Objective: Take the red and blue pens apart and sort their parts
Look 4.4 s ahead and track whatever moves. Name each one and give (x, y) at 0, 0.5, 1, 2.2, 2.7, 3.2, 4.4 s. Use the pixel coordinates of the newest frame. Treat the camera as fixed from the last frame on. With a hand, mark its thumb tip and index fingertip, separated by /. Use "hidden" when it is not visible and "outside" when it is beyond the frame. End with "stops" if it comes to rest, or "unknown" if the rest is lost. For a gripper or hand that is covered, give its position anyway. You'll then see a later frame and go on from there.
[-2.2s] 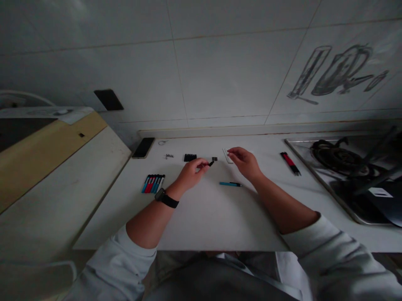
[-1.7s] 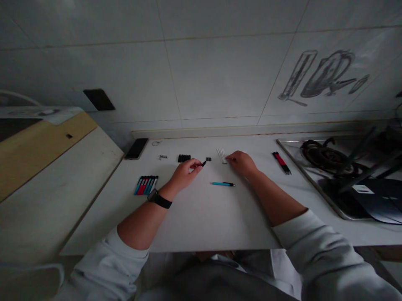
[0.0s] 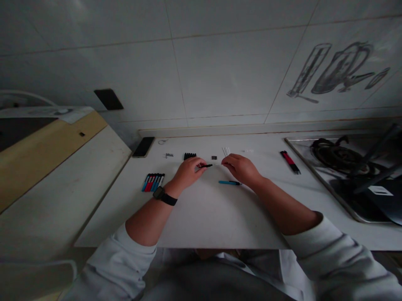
blue pen barrel: (229, 182) (229, 182) hidden (229, 159) (228, 161) (222, 167) (220, 167)
right hand: (225, 164)/(221, 166) (222, 166)/(218, 168) (222, 174)/(211, 170) (227, 160)/(226, 160) (226, 162)/(224, 162) (221, 168)/(219, 168) (220, 168)/(217, 168)

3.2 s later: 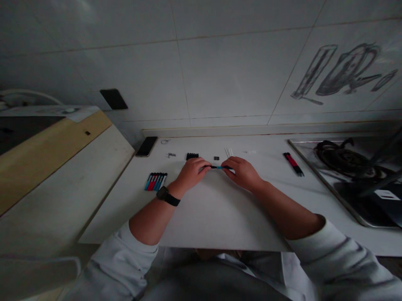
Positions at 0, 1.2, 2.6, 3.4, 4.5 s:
black pen grip section: (210, 167) (207, 168) (208, 166) (203, 158) (207, 162)
blue pen barrel: (225, 167) (222, 168) (223, 167) (217, 153) (223, 159)
left hand: (210, 168)/(212, 167) (209, 169)/(210, 164) (209, 168)/(209, 168) (201, 159)/(202, 160) (204, 162)/(205, 164)
right hand: (223, 169)/(221, 168) (222, 169)/(219, 168) (222, 171)/(220, 165) (228, 160)/(228, 152) (230, 158)/(229, 157)

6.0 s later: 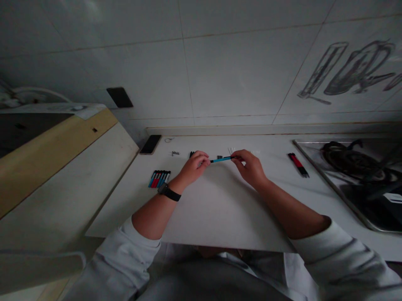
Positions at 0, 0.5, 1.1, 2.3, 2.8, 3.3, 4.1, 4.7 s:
black pen grip section: (209, 162) (211, 166) (247, 162) (259, 156) (302, 151) hidden hidden hidden
blue pen barrel: (224, 159) (225, 159) (253, 148) (266, 141) (312, 138) hidden hidden hidden
left hand: (209, 162)/(209, 165) (213, 168)/(212, 167) (216, 172)/(217, 170) (217, 175)/(216, 174) (216, 175)/(216, 174) (215, 175)/(216, 172) stops
right hand: (233, 159)/(231, 157) (230, 159)/(231, 154) (254, 142)/(258, 138) (268, 136)/(273, 133) (314, 131)/(320, 128) unknown

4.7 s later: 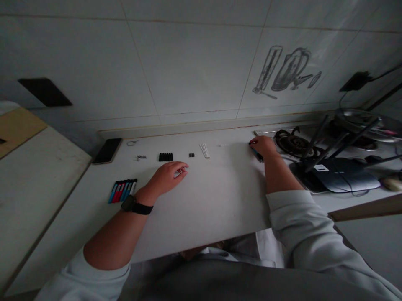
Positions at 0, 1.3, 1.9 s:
left hand: (186, 172)/(188, 168) (187, 175)/(188, 173) (132, 183)/(135, 177)
right hand: (253, 146)/(251, 143) (200, 173)/(197, 175) (199, 176)/(196, 178)

